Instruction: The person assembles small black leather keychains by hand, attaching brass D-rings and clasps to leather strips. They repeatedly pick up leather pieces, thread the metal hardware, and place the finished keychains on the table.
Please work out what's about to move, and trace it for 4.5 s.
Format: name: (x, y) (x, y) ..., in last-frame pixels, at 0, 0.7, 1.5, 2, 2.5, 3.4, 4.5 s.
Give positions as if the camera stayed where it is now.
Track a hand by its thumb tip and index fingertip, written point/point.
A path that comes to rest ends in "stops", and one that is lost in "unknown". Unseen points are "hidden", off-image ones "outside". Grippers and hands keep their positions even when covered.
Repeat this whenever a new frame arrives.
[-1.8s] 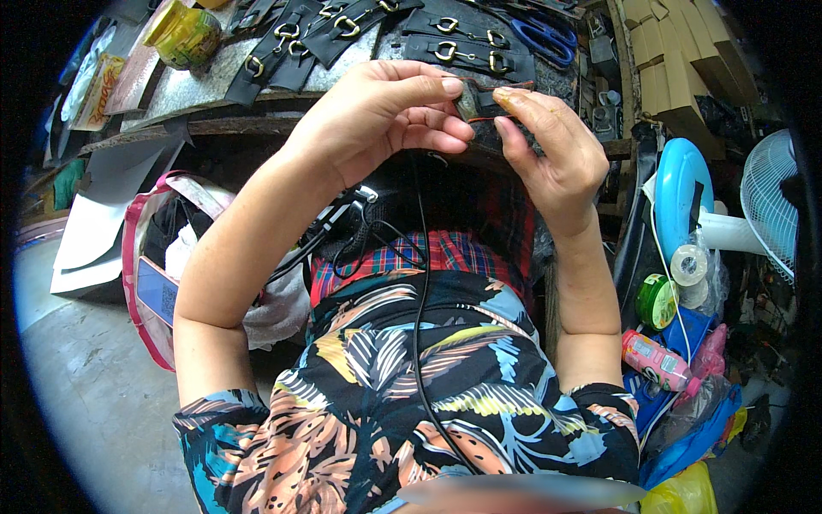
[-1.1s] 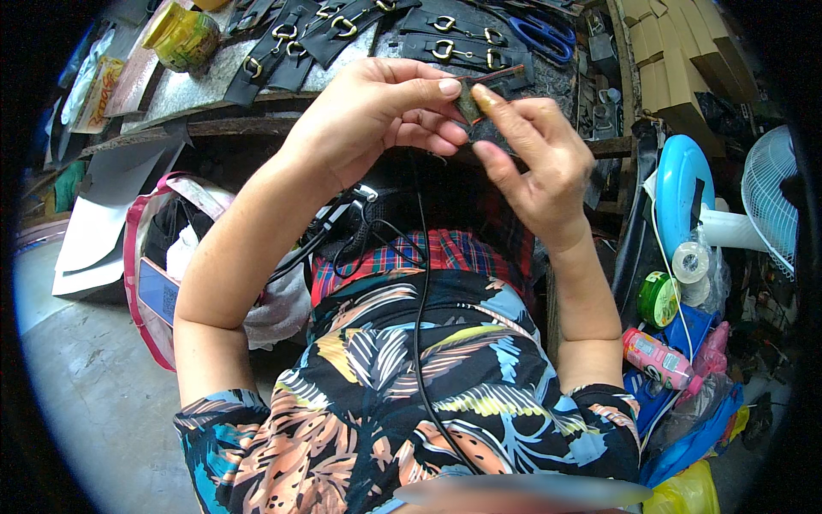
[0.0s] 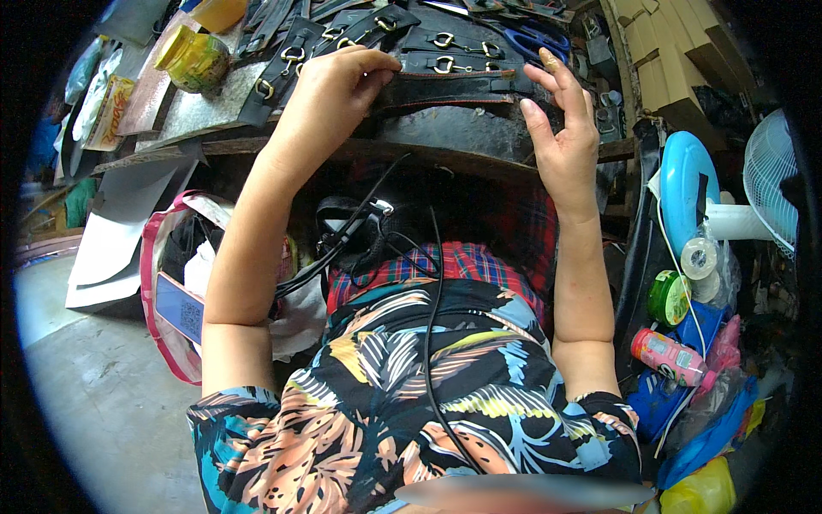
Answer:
black leather strap with brass D-rings: (447, 89) (456, 90) (452, 96) (452, 94) (464, 90) (472, 114) (473, 116)
left hand: (388, 72)/(394, 61) (388, 76)/(400, 65) (385, 85)/(409, 60) (384, 81)/(406, 61) (399, 87)/(410, 71) (389, 120)/(394, 102) (433, 126)/(442, 95)
right hand: (524, 99)/(541, 50) (515, 91)/(532, 44) (519, 92)/(529, 46) (518, 97)/(531, 47) (523, 98)/(539, 47) (531, 154)/(531, 120) (501, 137)/(511, 76)

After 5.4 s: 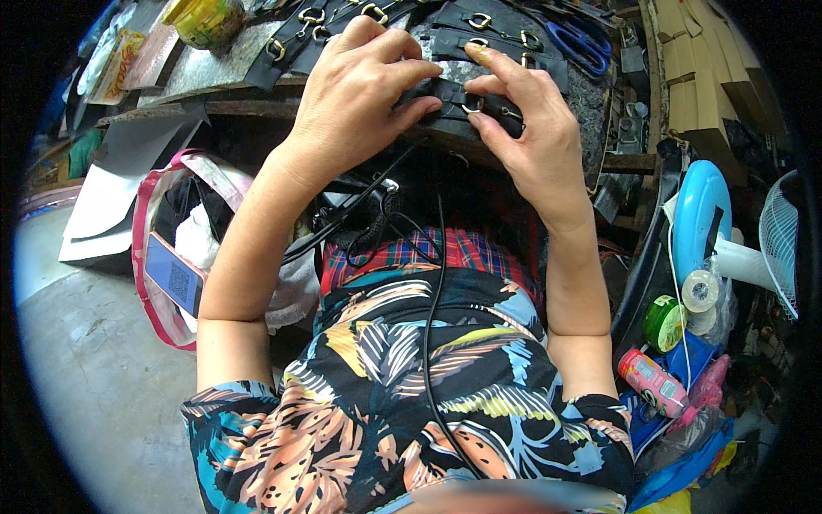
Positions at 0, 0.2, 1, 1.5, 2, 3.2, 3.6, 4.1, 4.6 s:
black leather strap with brass D-rings: (488, 109) (484, 110) (490, 105) (498, 106) (495, 105) (513, 108) (515, 101) (520, 92) (517, 106)
left hand: (427, 102)/(439, 66) (426, 99)/(432, 66) (435, 92)/(439, 76) (418, 84)/(434, 63) (422, 84)/(434, 66) (433, 73)/(456, 48) (431, 49)/(448, 51) (440, 46)/(444, 46) (453, 75)/(446, 78)
right hand: (480, 114)/(475, 49) (478, 113)/(468, 49) (474, 111)/(475, 35) (558, 89)/(580, 30) (542, 128)/(558, 66) (571, 128)/(585, 59) (573, 127)/(601, 60) (575, 123)/(608, 60) (580, 130)/(610, 63)

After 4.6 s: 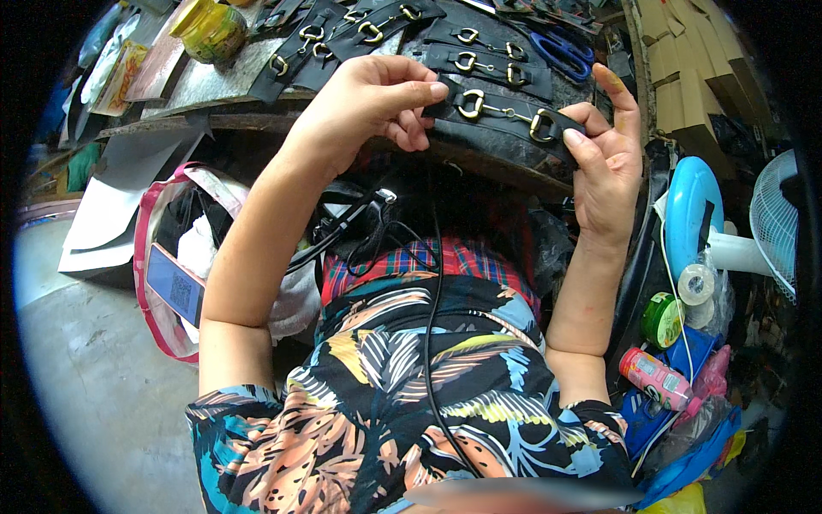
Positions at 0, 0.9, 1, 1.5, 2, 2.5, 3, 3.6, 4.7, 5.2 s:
black leather strap with brass D-rings: (505, 114) (508, 118) (505, 118) (515, 119) (516, 120) (488, 110) (486, 105) stops
left hand: (444, 88)/(438, 91) (445, 92)/(437, 103) (448, 98)/(438, 104) (466, 113)/(460, 107) (468, 117)/(460, 110) (438, 101)/(421, 88) (419, 99)/(417, 75) (421, 101)/(430, 73) (407, 117)/(430, 101) (434, 113)/(454, 79)
right hand: (565, 133)/(591, 68) (567, 135)/(595, 76) (566, 136)/(592, 77) (496, 121)/(517, 42) (496, 120)/(515, 43) (508, 115)/(535, 47) (545, 122)/(573, 72) (527, 123)/(544, 66) (523, 130)/(544, 71) (531, 124)/(549, 63)

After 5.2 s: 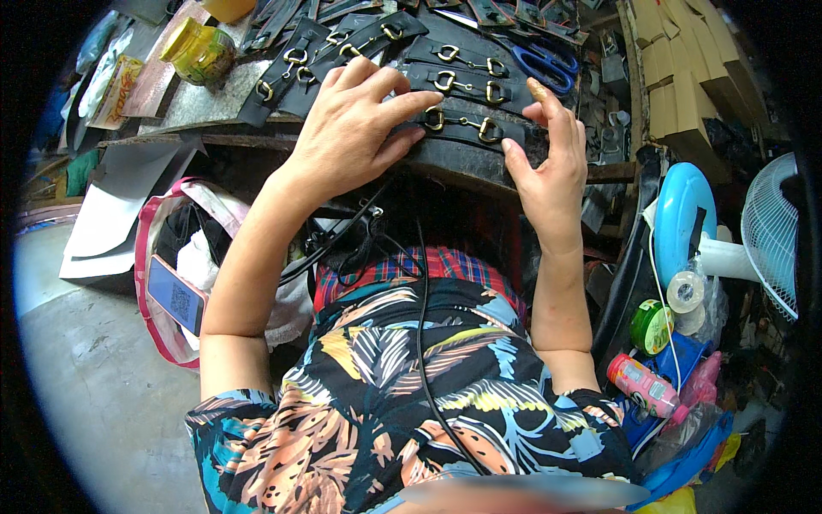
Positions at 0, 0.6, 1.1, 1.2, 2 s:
left hand: (416, 132)/(435, 97) (436, 105)/(441, 85) (428, 113)/(437, 92) (428, 113)/(437, 92) (439, 117)/(448, 84)
right hand: (513, 139)/(529, 79) (500, 103)/(495, 53) (508, 108)/(506, 60) (510, 107)/(509, 60) (505, 104)/(499, 57)

